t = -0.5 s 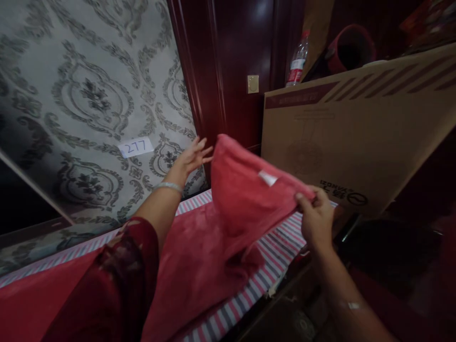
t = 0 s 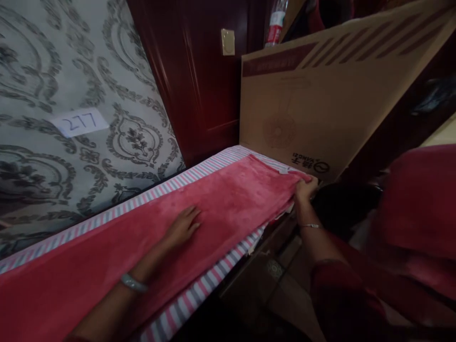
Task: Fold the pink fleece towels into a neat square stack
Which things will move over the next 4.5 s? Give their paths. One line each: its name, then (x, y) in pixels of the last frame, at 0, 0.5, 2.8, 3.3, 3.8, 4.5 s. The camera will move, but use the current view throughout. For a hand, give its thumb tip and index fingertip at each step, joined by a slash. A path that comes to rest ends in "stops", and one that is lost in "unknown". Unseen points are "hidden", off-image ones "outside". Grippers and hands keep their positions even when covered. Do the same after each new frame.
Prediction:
pink fleece towel: (146, 242) (143, 253) (119, 207) (149, 241) (175, 232) (191, 217)
left hand: (196, 220)/(199, 210) (218, 252)/(225, 243) unknown
right hand: (299, 179)/(304, 175) (300, 151)/(299, 142) (274, 96)/(276, 84) unknown

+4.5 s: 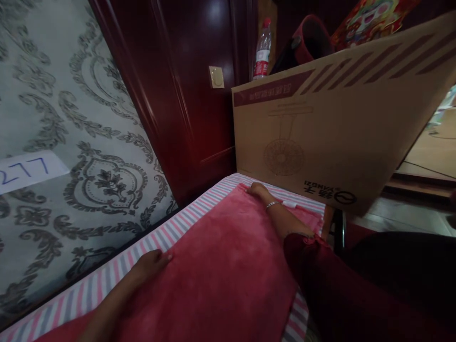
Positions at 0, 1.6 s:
pink fleece towel: (189, 294) (172, 296)
right hand: (246, 191)/(251, 190) (284, 201)/(287, 201)

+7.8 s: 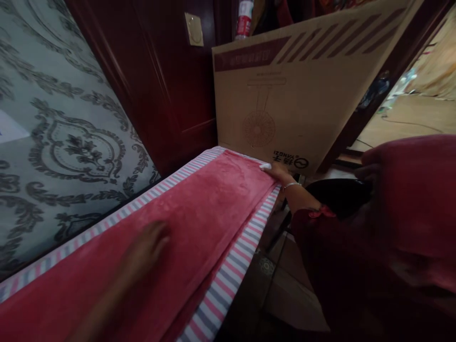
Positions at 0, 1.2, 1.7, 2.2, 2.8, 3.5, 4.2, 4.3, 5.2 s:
pink fleece towel: (139, 261) (104, 298) (164, 250) (164, 250) (164, 250) (164, 250) (154, 269) (151, 271) (166, 271)
left hand: (163, 238)/(165, 230) (189, 281)/(184, 255) outside outside outside outside unknown
right hand: (260, 168)/(267, 168) (247, 192)/(248, 180) unknown

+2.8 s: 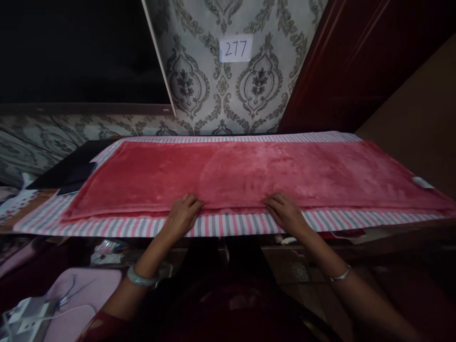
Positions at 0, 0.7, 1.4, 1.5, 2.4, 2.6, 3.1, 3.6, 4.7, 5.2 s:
pink fleece towel: (246, 176) (246, 176) (245, 176) (244, 175) (263, 177) (268, 178) (281, 176) (277, 176) (277, 169) (278, 171)
left hand: (198, 207)/(204, 204) (179, 216)/(178, 203) (77, 209)/(77, 214) (78, 210)/(75, 214) unknown
right hand: (269, 203)/(262, 201) (234, 221)/(224, 205) (223, 216)/(213, 203) (215, 223)/(204, 208) (199, 202)/(193, 191) (229, 163)/(220, 162) (235, 163)/(233, 160) (225, 150)/(231, 143) unknown

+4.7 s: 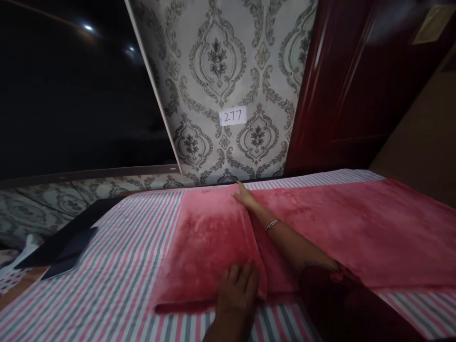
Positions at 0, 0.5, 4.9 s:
pink fleece towel: (303, 233) (308, 245) (294, 229)
left hand: (249, 281)/(257, 270) (250, 288)/(257, 261) unknown

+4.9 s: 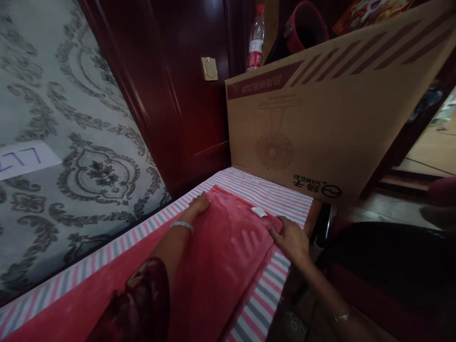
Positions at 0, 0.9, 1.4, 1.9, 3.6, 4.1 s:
pink fleece towel: (185, 280) (170, 296) outside outside outside outside
right hand: (270, 224)/(275, 218) (274, 223)/(278, 211) outside outside outside (206, 322)/(209, 311)

